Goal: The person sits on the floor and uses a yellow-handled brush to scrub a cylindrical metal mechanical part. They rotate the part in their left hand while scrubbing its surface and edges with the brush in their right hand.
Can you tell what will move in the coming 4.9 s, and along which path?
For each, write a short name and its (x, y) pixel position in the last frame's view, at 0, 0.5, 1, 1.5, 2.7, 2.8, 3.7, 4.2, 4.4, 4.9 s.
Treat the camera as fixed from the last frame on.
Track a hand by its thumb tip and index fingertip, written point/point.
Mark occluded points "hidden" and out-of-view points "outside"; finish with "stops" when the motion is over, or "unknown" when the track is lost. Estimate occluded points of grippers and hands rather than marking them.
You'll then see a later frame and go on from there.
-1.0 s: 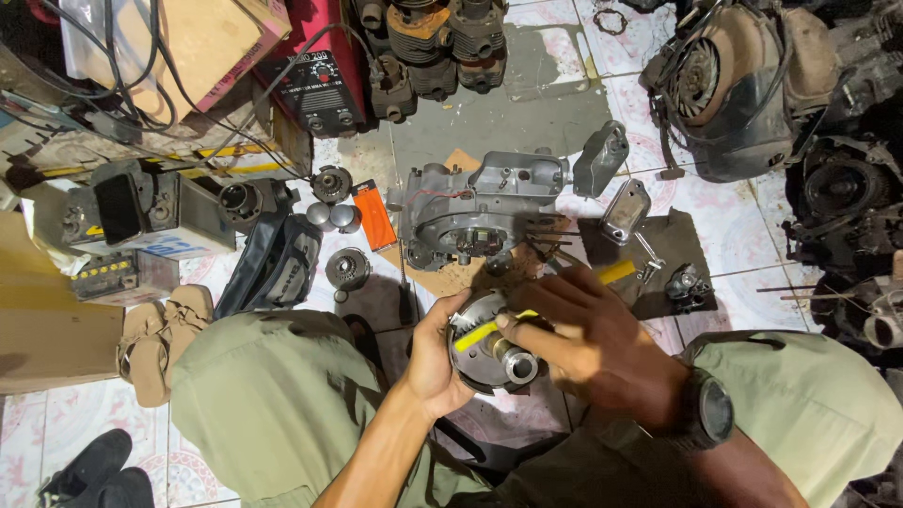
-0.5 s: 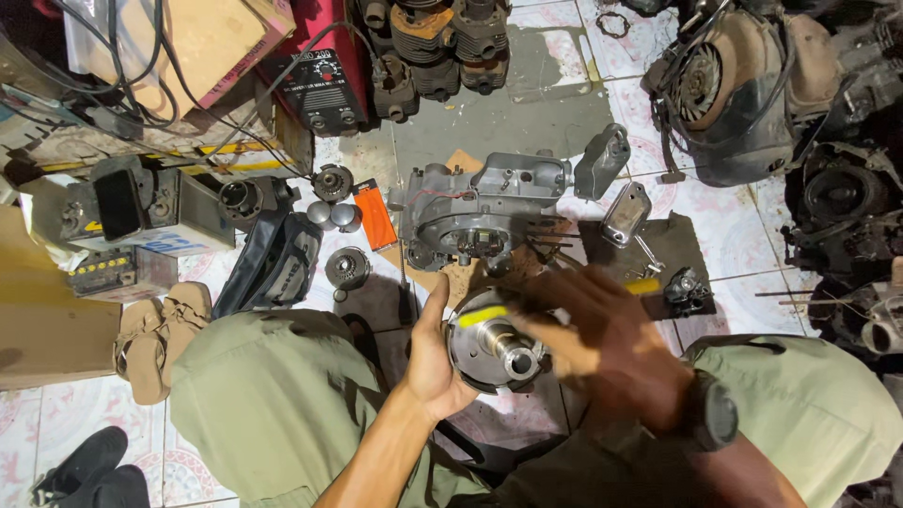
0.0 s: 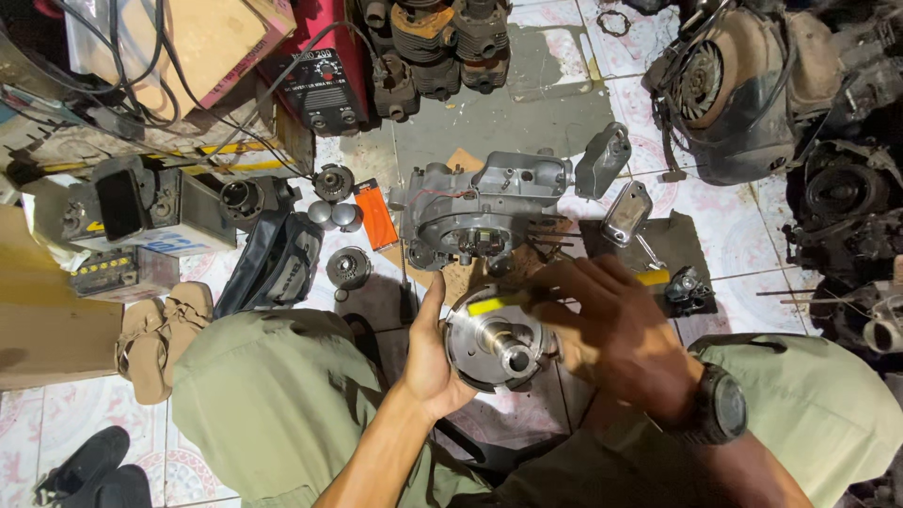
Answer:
yellow-handled brush: (550, 295) (552, 300) (548, 308) (551, 309) (563, 308) (566, 298) (555, 317) (565, 298) (566, 296) (558, 303)
round metal crankshaft part with shaft: (494, 340) (499, 345) (502, 341) (506, 344) (511, 342) (513, 342) (509, 345) (511, 319) (508, 315) (497, 326)
left hand: (438, 283)/(523, 300) (461, 302)/(515, 317) (471, 297)/(519, 308) (476, 298)/(515, 319) (478, 305)/(528, 327) (475, 300)/(535, 323) (478, 299)/(537, 330) (457, 281)/(542, 312) (447, 289)/(533, 281) (451, 283)/(512, 284)
right hand: (552, 327)/(528, 328) (565, 328)/(522, 316) (563, 347)/(523, 327) (570, 339)/(523, 327) (616, 395)/(516, 319) (620, 395)/(536, 321) (577, 373)/(525, 338) (524, 354)/(514, 308) (512, 349)/(518, 302) (564, 324)/(508, 298)

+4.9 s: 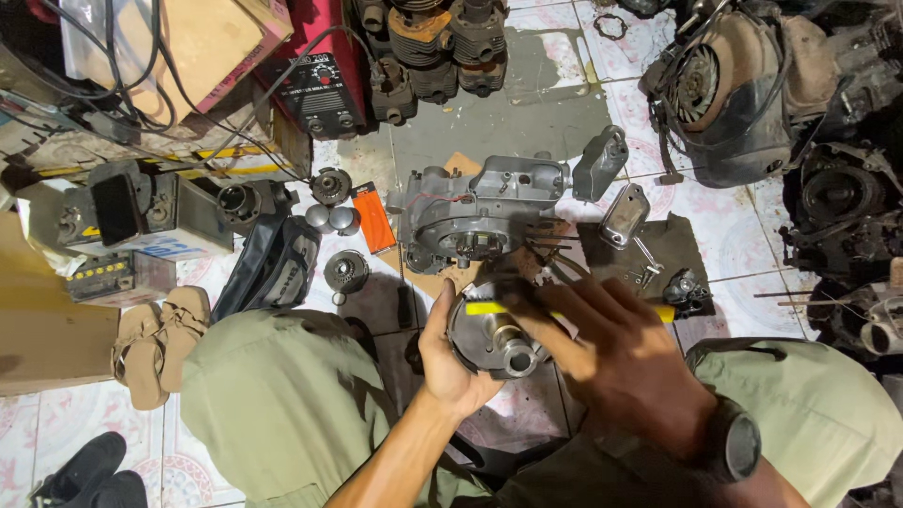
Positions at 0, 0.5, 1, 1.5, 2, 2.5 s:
yellow-handled brush: (556, 310) (556, 314) (540, 323) (541, 328) (565, 316) (575, 312)
right hand: (562, 332)/(506, 306) (545, 334)/(520, 316) (573, 357)/(505, 319) (535, 353)/(505, 332) (574, 336)/(522, 314) (576, 335)/(543, 317)

